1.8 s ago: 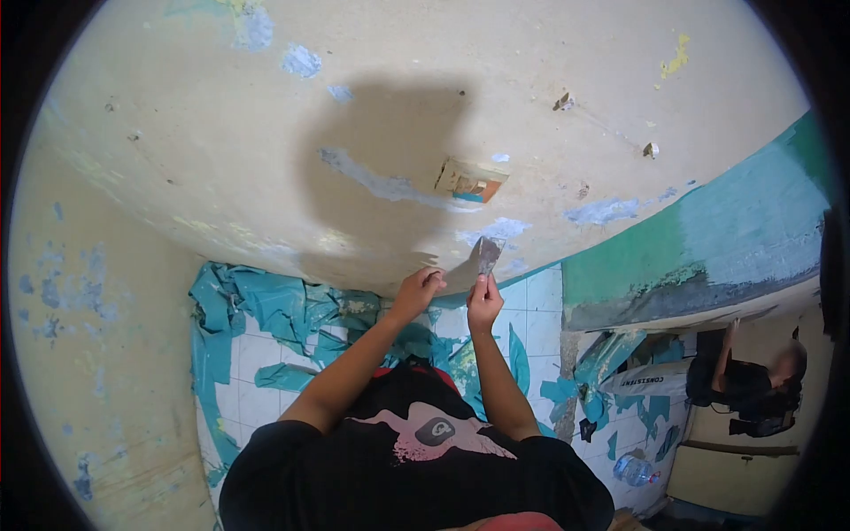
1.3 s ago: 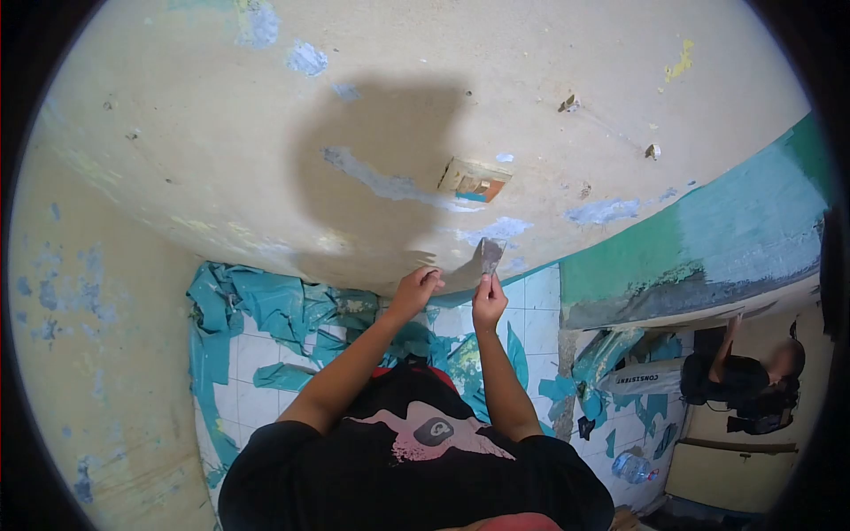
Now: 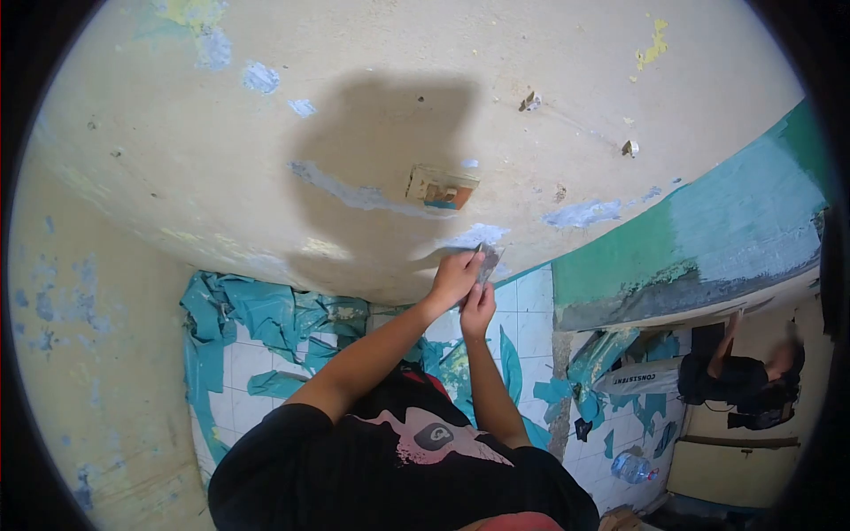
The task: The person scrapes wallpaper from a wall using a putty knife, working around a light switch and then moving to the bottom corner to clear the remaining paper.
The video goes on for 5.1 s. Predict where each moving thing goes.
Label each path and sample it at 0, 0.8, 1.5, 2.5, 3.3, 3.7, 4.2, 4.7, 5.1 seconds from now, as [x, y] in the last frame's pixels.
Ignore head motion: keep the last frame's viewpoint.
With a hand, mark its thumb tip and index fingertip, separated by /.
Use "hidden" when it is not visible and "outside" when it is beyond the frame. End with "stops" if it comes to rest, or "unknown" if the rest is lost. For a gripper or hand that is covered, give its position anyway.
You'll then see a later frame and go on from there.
metal putty knife with black handle: [482, 276] [482, 278] [483, 273] [487, 260] [475, 263] [484, 255] [474, 264] [471, 260] [447, 302]
left hand: [482, 254]/[474, 266] [479, 259]/[473, 272] [479, 252]/[472, 267] [480, 234]/[475, 251] [469, 238]/[465, 254] [475, 229]/[472, 244] [470, 239]/[464, 252] [466, 237]/[456, 254] [414, 290]/[405, 295]
right hand: [477, 284]/[473, 285] [477, 286]/[472, 293] [476, 278]/[471, 286] [481, 271]/[476, 271] [471, 275]/[466, 277] [481, 265]/[475, 265] [472, 274]/[466, 282] [466, 270]/[461, 281] [451, 316]/[454, 317]

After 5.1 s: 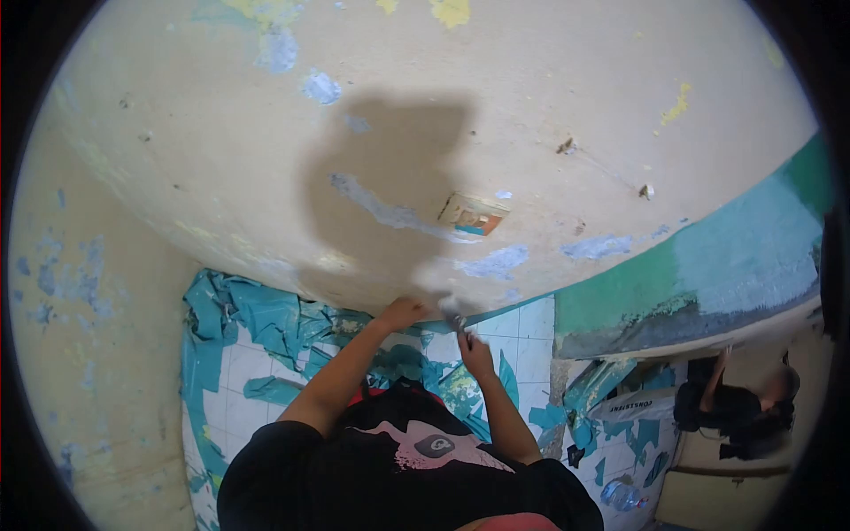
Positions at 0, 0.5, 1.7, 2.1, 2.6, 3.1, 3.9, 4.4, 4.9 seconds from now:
metal putty knife with black handle: [458, 323] [427, 332] [392, 263] [400, 245] [380, 232] [368, 233] [361, 238] [354, 230] [372, 247]
left hand: [428, 309]/[418, 312] [324, 388]/[322, 388] [364, 258]/[380, 250] [392, 236]/[401, 244] [369, 220]/[380, 227] [355, 215]/[367, 225] [347, 219]/[357, 231] [348, 214]/[357, 224] [356, 228]/[365, 239]
right hand: [461, 336]/[463, 337] [432, 343]/[430, 335] [384, 294]/[402, 267] [405, 279]/[410, 248] [391, 261]/[390, 228] [378, 254]/[376, 220] [367, 267]/[374, 232] [358, 257]/[359, 220] [378, 284]/[388, 241]

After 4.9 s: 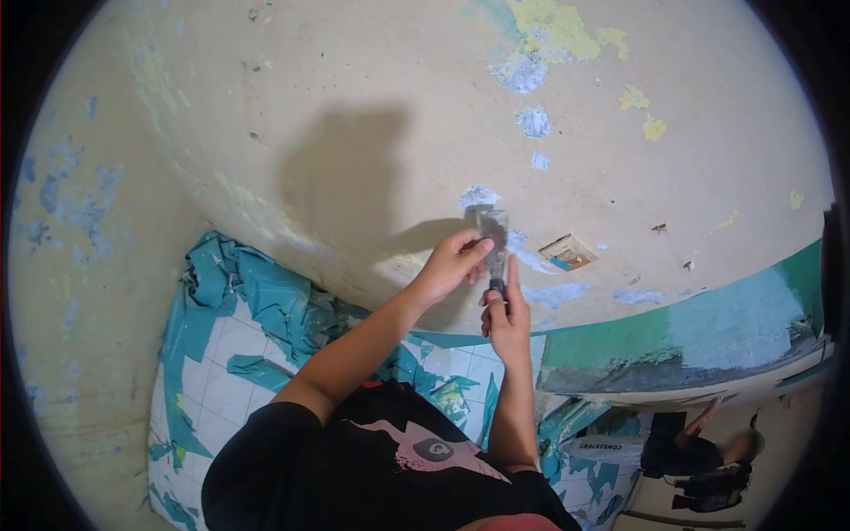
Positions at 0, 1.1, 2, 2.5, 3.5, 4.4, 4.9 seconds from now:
metal putty knife with black handle: [497, 262] [535, 217] [499, 275] [470, 304] [548, 139] [556, 198] [510, 104]
left hand: [490, 241]/[490, 252] [534, 186]/[532, 201] [478, 259]/[470, 271] [502, 117]/[515, 78] [538, 110]/[534, 144] [307, 348]/[305, 348] [345, 318]/[344, 311]
right hand: [495, 294]/[508, 259] [536, 251]/[549, 209] [502, 300]/[517, 265] [482, 334]/[485, 305] [555, 169]/[571, 132] [546, 238]/[561, 201] [513, 157]/[517, 112]

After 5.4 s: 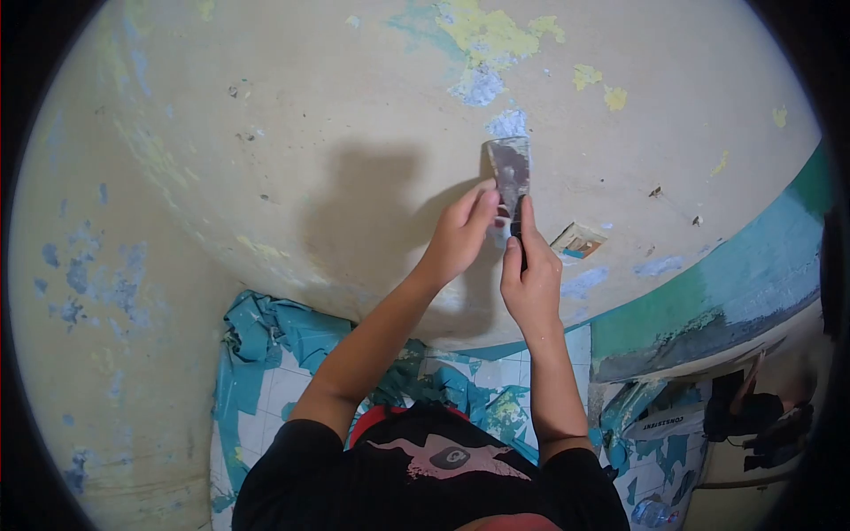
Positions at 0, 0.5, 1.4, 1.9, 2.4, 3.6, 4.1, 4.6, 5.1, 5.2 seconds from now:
metal putty knife with black handle: [514, 206] [519, 170] [460, 297] [505, 236] [504, 212] [504, 170] [492, 181] [506, 366] [558, 326] [558, 332]
left hand: [491, 193]/[505, 190] [509, 133]/[521, 167] [361, 368]/[359, 360] [504, 238]/[504, 248] [498, 209]/[511, 225] [499, 166]/[519, 190] [492, 173]/[505, 199] [412, 385]/[403, 388] [551, 327]/[550, 326] [552, 324]/[551, 332]
right hand: [518, 242]/[529, 200] [516, 217]/[530, 168] [469, 323]/[468, 302] [504, 262]/[515, 232] [512, 245]/[527, 207] [511, 205]/[523, 165] [497, 214]/[513, 171] [512, 374]/[511, 365] [559, 355]/[571, 326] [560, 361]/[573, 331]

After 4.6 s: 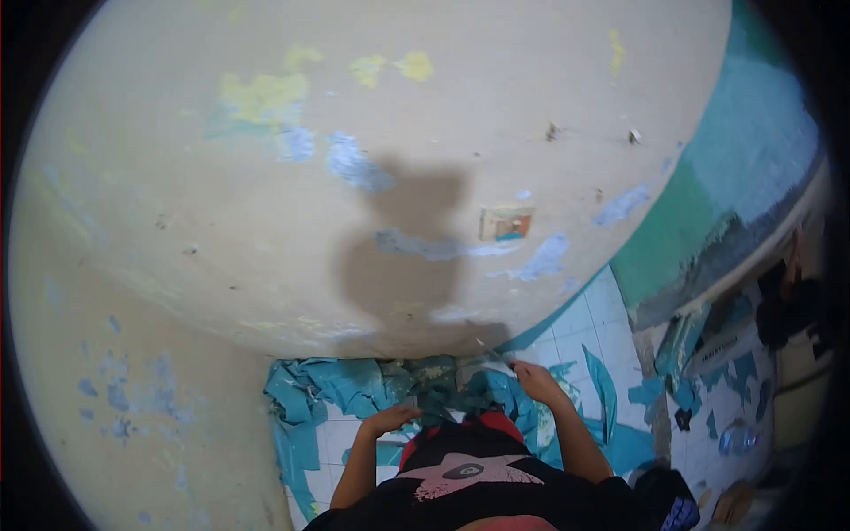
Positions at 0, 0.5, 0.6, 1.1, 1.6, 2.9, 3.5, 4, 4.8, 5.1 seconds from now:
metal putty knife with black handle: [505, 365] [535, 312] [538, 318] [558, 304] [567, 297] [580, 313] [577, 315] [591, 308] [610, 293] [630, 283]
left hand: [417, 409]/[415, 413] [524, 318]/[529, 314] [527, 312]/[533, 319] [547, 286]/[549, 299] [550, 279]/[557, 292] [569, 303]/[573, 312] [571, 317]/[575, 318] [589, 310]/[592, 314] [603, 286]/[607, 293] [626, 278]/[628, 291]
right hand: [512, 372]/[512, 362] [544, 343]/[549, 308] [549, 348]/[553, 311] [564, 313]/[560, 291] [573, 302]/[567, 285] [583, 323]/[582, 302] [578, 321]/[577, 307] [593, 319]/[596, 299] [614, 289]/[606, 292] [639, 293]/[628, 277]

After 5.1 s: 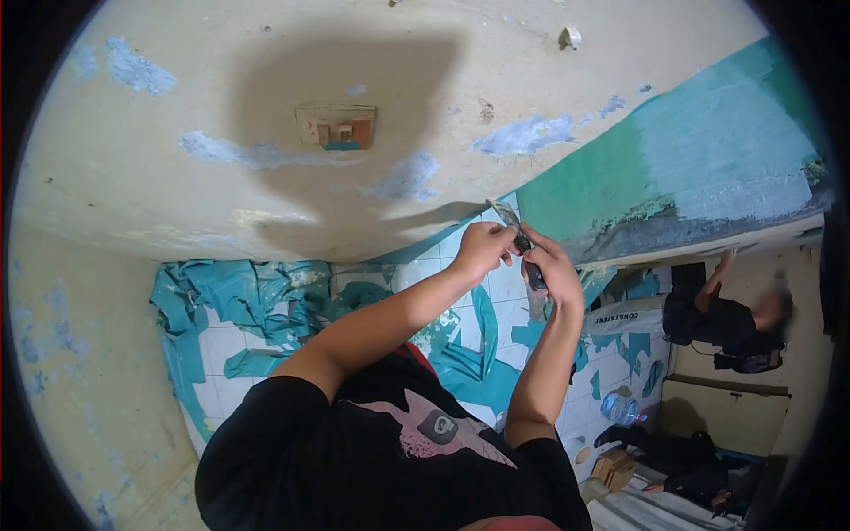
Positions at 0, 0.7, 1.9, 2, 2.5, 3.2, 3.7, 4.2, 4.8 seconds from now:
metal putty knife with black handle: [519, 236] [568, 229] [567, 220] [567, 222] [545, 219] [492, 311] [494, 280] [499, 247] [520, 252]
left hand: [515, 229]/[514, 245] [559, 230]/[559, 234] [577, 237]/[579, 225] [577, 238]/[581, 225] [554, 238]/[560, 220] [508, 201]/[508, 215] [357, 310]/[353, 309] [261, 355]/[260, 354] [318, 280]/[313, 276]
right hand: [528, 254]/[520, 228] [573, 252]/[581, 236] [583, 241]/[588, 227] [583, 243]/[587, 228] [557, 237]/[562, 224] [504, 297]/[501, 301] [492, 248]/[487, 256] [514, 218]/[502, 226] [580, 253]/[547, 267]

